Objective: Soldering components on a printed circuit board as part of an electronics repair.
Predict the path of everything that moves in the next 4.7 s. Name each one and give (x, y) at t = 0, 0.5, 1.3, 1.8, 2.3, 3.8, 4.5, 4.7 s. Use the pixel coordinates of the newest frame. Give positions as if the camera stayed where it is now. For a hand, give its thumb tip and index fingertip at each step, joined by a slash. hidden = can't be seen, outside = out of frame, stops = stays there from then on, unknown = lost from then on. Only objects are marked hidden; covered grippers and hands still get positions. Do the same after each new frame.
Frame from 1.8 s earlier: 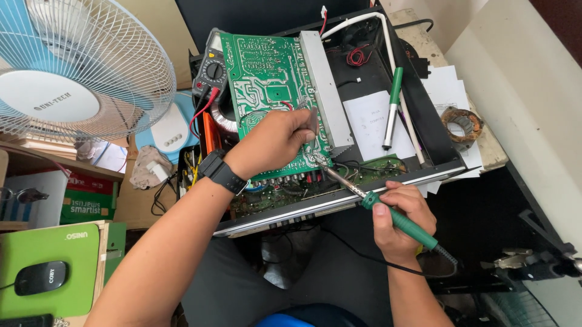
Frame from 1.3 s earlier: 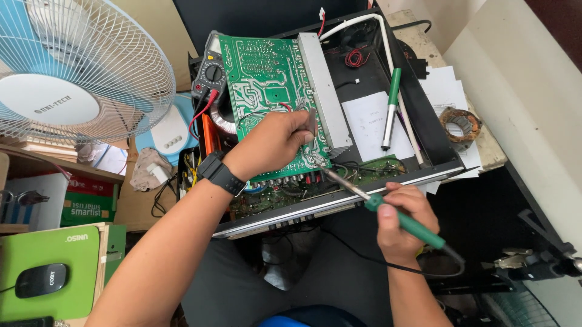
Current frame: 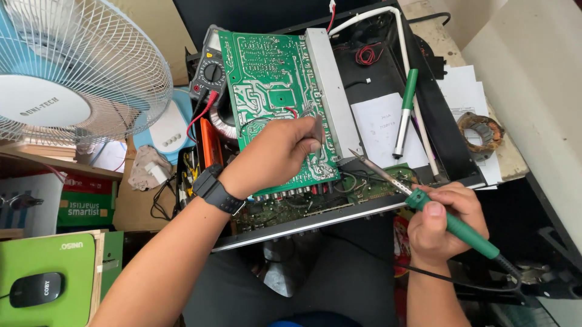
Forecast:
green-handled soldering iron: (427, 206) (423, 209) (410, 216) (397, 211) (392, 212) (391, 214) (398, 212) (399, 213)
metal tweezers: (318, 144) (314, 136) (241, 205) (258, 208) (263, 209) stops
left hand: (311, 143)/(310, 149) (308, 135)/(306, 144) (256, 204)/(251, 196) (274, 203)/(269, 199) stops
right hand: (434, 202)/(435, 198) (433, 206)/(432, 201) (417, 210)/(417, 206) (398, 202)/(399, 201) (395, 204)/(395, 201) (393, 206)/(394, 203) (402, 205)/(403, 202) (404, 206)/(406, 203)

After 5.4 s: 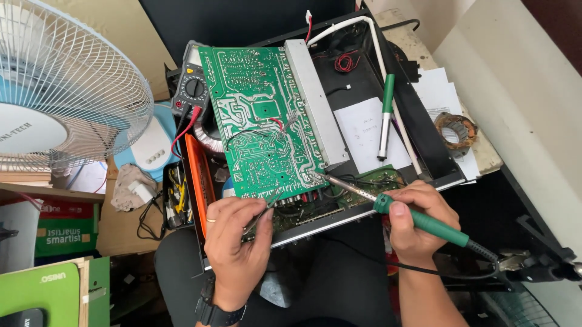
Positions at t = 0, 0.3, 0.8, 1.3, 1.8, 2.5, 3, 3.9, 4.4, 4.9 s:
green-handled soldering iron: (393, 208) (394, 208) (396, 211) (397, 209) (401, 210) (397, 215) (396, 214) (394, 221) stops
right hand: (396, 199)/(395, 199) (396, 201)/(396, 200) (400, 203)/(398, 201) (401, 201)/(400, 200) (407, 202)/(406, 201) (403, 207)/(399, 205) (402, 208)/(399, 206) (402, 217)/(401, 212) (397, 216)/(396, 211) (400, 213)/(397, 210)

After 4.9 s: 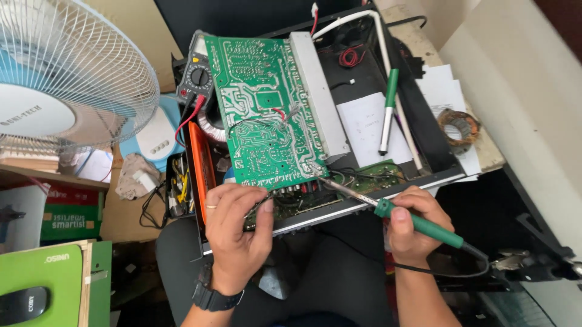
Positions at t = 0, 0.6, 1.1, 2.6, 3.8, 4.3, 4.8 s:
green-handled soldering iron: (390, 212) (475, 216) (471, 213) (423, 211) (340, 187) (392, 183) (399, 190)
metal tweezers: (256, 208) (349, 113) (290, 83) hidden (273, 94) stops
piece of solder wire: (293, 112) hidden hidden hidden (295, 208) (272, 186) (288, 179)
left hand: (268, 201)/(266, 196) (335, 111)/(338, 112) (292, 92)/(291, 89) (286, 103)/(291, 115) (308, 207)/(304, 194) (275, 189)/(276, 181) (291, 181)/(287, 182)
right hand: (398, 206)/(396, 203) (496, 223)/(489, 215) (492, 219)/(484, 211) (436, 214)/(435, 206) (314, 201)/(322, 200) (392, 197)/(403, 174) (402, 205)/(409, 185)

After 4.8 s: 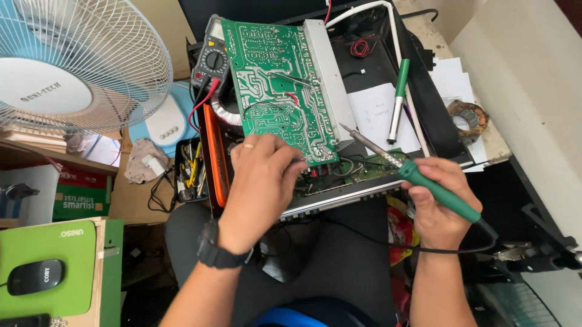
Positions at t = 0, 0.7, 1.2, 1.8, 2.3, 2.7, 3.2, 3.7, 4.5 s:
green-handled soldering iron: (412, 174) (407, 183) (401, 186) stops
piece of solder wire: (305, 160) (311, 147) (313, 149) stops
right hand: (415, 189)/(421, 171) (420, 174)/(414, 178) (414, 177)/(412, 181) (413, 179)/(411, 182) (411, 178)/(410, 181) (410, 180)/(409, 182) (408, 179)/(407, 182) stops

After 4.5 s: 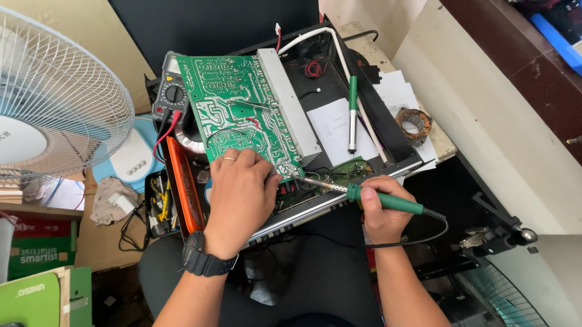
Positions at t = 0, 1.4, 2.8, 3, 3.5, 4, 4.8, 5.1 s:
piece of solder wire: (279, 165) (247, 146) (251, 157) (257, 162) (265, 168) (275, 168) stops
left hand: (278, 179)/(269, 179) (249, 164)/(251, 158) (249, 174)/(253, 167) (253, 175)/(257, 168) (263, 179)/(266, 170) (269, 181)/(272, 169) stops

